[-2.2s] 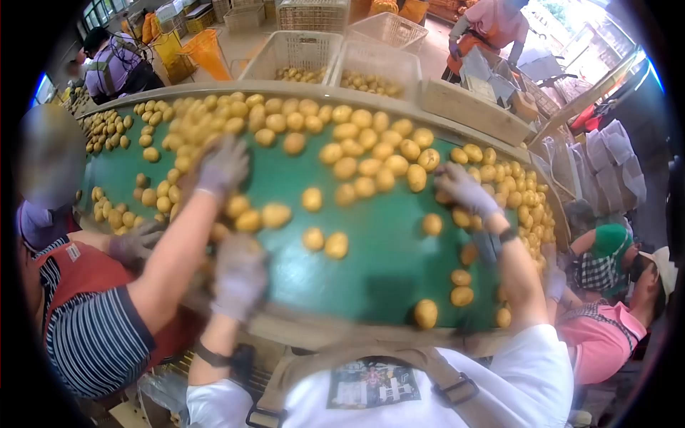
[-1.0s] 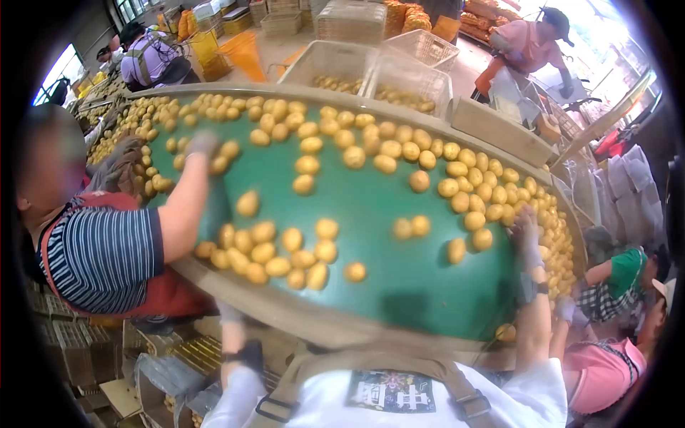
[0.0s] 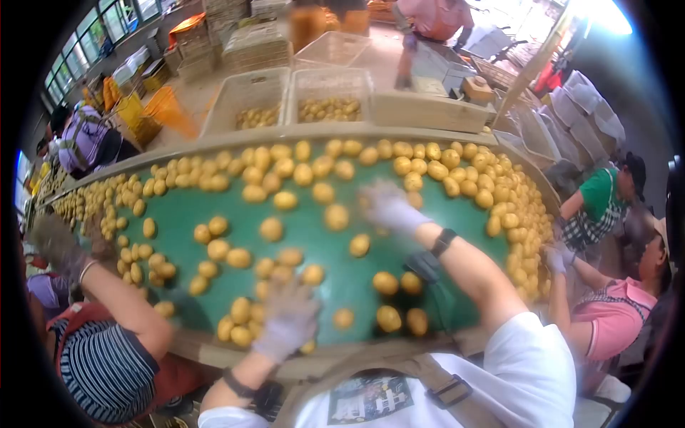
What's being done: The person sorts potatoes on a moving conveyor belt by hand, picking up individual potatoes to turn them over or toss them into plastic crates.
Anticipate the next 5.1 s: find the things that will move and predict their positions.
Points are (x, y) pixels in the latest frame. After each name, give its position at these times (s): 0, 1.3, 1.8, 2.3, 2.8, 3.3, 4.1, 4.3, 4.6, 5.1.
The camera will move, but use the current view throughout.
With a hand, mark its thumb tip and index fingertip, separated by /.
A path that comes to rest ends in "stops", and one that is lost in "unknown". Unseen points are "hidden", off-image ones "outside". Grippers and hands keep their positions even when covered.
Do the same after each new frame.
yellow potato: hidden hidden hidden hidden hidden hidden (379, 234) (435, 221) (564, 120) hidden
left hand: (311, 318)/(316, 311) (318, 331)/(314, 310) (323, 322)/(324, 298) (373, 345)/(387, 317) (306, 321)/(306, 311) (279, 325)/(281, 302) (265, 325)/(254, 302) (305, 311)/(300, 287) (365, 295)/(380, 270) (329, 309)/(328, 292)
right hand: (364, 211)/(360, 196) (412, 166)/(417, 152) (433, 221)/(438, 199) (482, 157)/(488, 146) (310, 265)/(317, 225) (372, 179)/(371, 159) (378, 243)/(376, 225) (418, 233)/(431, 200) (550, 135)/(567, 125) (350, 211)/(363, 185)

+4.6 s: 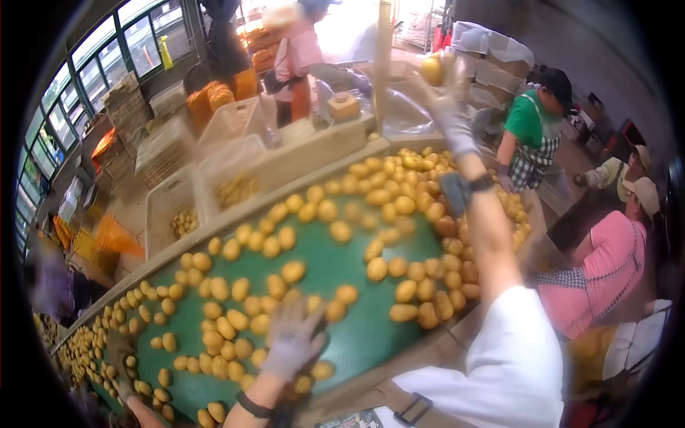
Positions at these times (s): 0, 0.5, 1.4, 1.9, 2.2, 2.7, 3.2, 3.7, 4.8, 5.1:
left hand: (322, 338)/(323, 311) (302, 361)/(295, 346) (321, 386)/(317, 362) (288, 370)/(291, 361) (198, 393)/(187, 384) (330, 278)/(333, 263) (250, 349)/(246, 337) (179, 412)/(171, 402) (238, 418)/(235, 407) (177, 411)/(169, 396)
right hand: (424, 96)/(438, 74) (278, 271)/(281, 242) (370, 230)/(369, 212) (301, 319)/(298, 301) (339, 207)/(334, 189) (374, 226)/(365, 192) (313, 263)/(319, 227) (418, 288)/(416, 262) (276, 340)/(269, 329) (284, 329)/(278, 323)

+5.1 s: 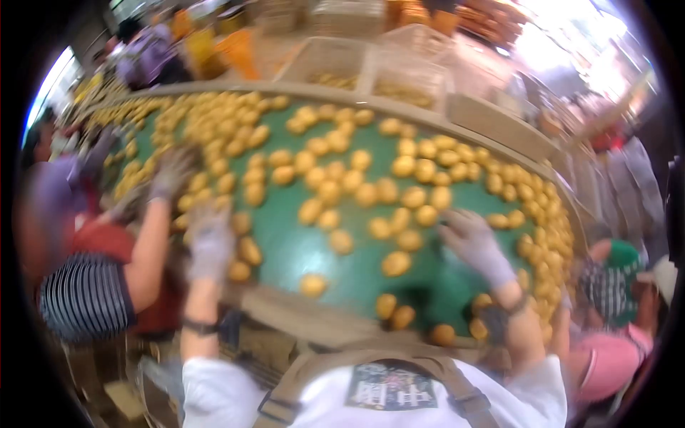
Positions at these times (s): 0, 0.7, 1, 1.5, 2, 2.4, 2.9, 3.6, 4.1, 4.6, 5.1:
left hand: (230, 222)/(236, 202) (293, 249)/(295, 225) (402, 287)/(412, 272) (316, 270)/(321, 257) (329, 285)/(338, 263) (340, 286)/(349, 268) (370, 283)/(383, 264) (440, 303)/(462, 297) (202, 226)/(198, 206) (370, 303)/(384, 291) (271, 280)/(272, 265)
right hand: (448, 232)/(446, 224) (400, 131)/(405, 119) (412, 149)/(416, 133) (418, 137)/(419, 127) (450, 157)/(457, 145) (450, 212)/(455, 192) (595, 188)/(601, 189) (495, 202)/(495, 192) (310, 247)/(294, 212) (477, 180)/(479, 163) (488, 218)/(497, 189)

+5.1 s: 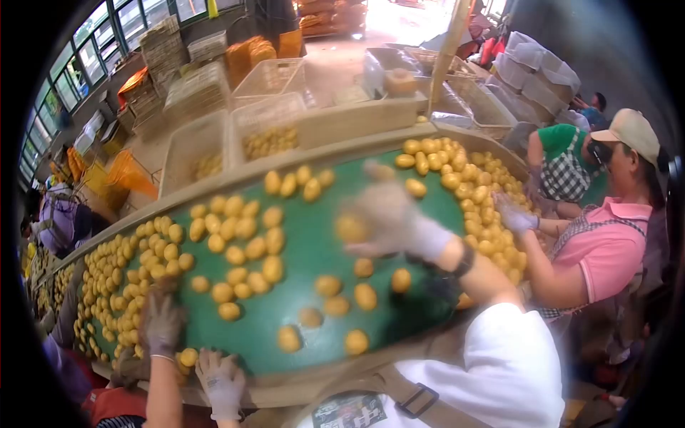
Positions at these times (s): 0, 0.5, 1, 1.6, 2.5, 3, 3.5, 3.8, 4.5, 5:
left hand: (240, 372)/(233, 360) (256, 366)/(251, 353) (308, 358)/(304, 335) (195, 345)/(189, 332) (238, 388)/(228, 361) (234, 396)/(223, 390) (202, 417)/(193, 408) (304, 358)/(302, 335) (201, 352)/(187, 331) (290, 366)/(283, 343)
right hand: (350, 242)/(345, 208) (367, 293)/(355, 270) (339, 195)/(339, 185) (276, 223)/(269, 204) (265, 336)/(244, 326) (368, 304)/(368, 274) (440, 173)/(433, 164) (390, 158)/(388, 151) (325, 293)/(307, 278) (256, 300)/(238, 274)

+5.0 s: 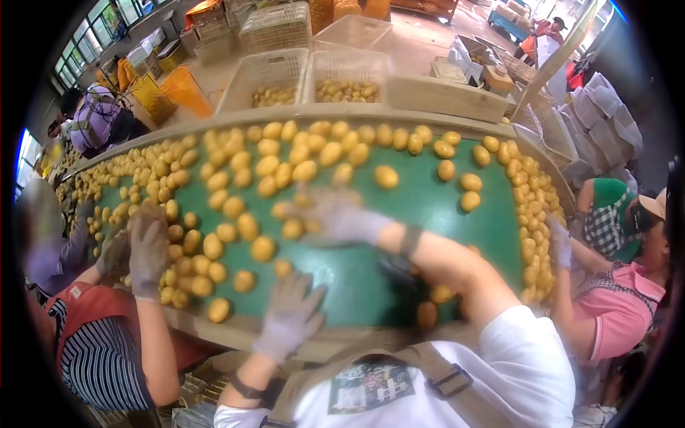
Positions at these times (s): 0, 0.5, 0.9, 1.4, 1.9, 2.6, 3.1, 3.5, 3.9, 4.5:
small yellow potato: hidden hidden hidden hidden hidden hidden hidden hidden (295, 253) (231, 312)
left hand: (323, 315)/(325, 290) (313, 315)/(317, 287) (275, 313)/(269, 289) (302, 309)/(303, 282) (255, 304)/(253, 285) (329, 313)/(338, 288) (203, 288)/(201, 276) (224, 335)/(220, 312) (243, 301)/(253, 275) (231, 293)/(236, 270)
right hand: (311, 239)/(298, 207) (364, 183)/(358, 173) (369, 160)/(367, 146) (556, 115)/(573, 99) (351, 189)/(350, 178) (549, 177)/(542, 145) (392, 258)/(389, 228) (318, 226)/(314, 210) (299, 247)/(293, 227) (281, 178)/(277, 161)

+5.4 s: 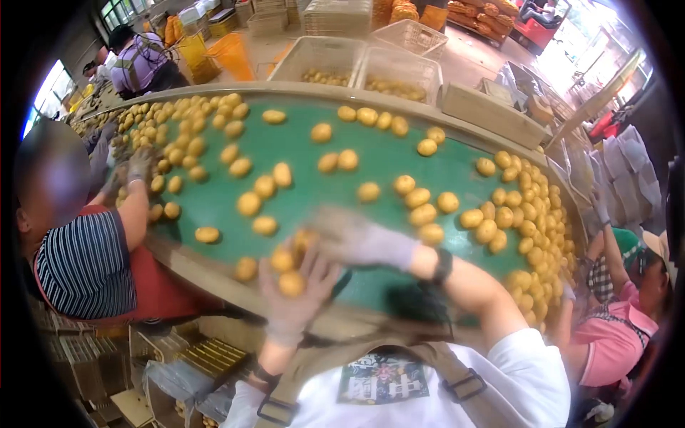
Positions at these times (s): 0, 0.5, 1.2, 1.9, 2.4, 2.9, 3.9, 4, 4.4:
small yellow potato: (291, 284) (230, 331) hidden hidden hidden hidden hidden hidden hidden
small yellow potato: (283, 260) (222, 318) hidden hidden hidden hidden hidden hidden hidden
small yellow potato: (304, 241) (236, 320) hidden hidden hidden hidden hidden hidden hidden
small yellow potato: hidden hidden hidden (409, 215) (252, 316) hidden hidden hidden hidden
yellow potato: hidden hidden hidden hidden hidden hidden (426, 291) (467, 281) hidden
left hand: (265, 252)/(297, 238) (212, 316)/(222, 306) (334, 279)/(338, 260) (341, 254)/(342, 228) (251, 312)/(255, 304) (223, 298)/(216, 283) (378, 268)/(398, 260) (374, 268)/(393, 262) (330, 251)/(347, 246)
right hand: (321, 238)/(313, 224) (486, 222)/(488, 207) (448, 234)/(456, 216) (415, 224)/(412, 198) (493, 262)/(500, 240) (448, 278)/(448, 258) (421, 303)/(423, 278) (457, 293)/(471, 260) (519, 189)/(532, 170)

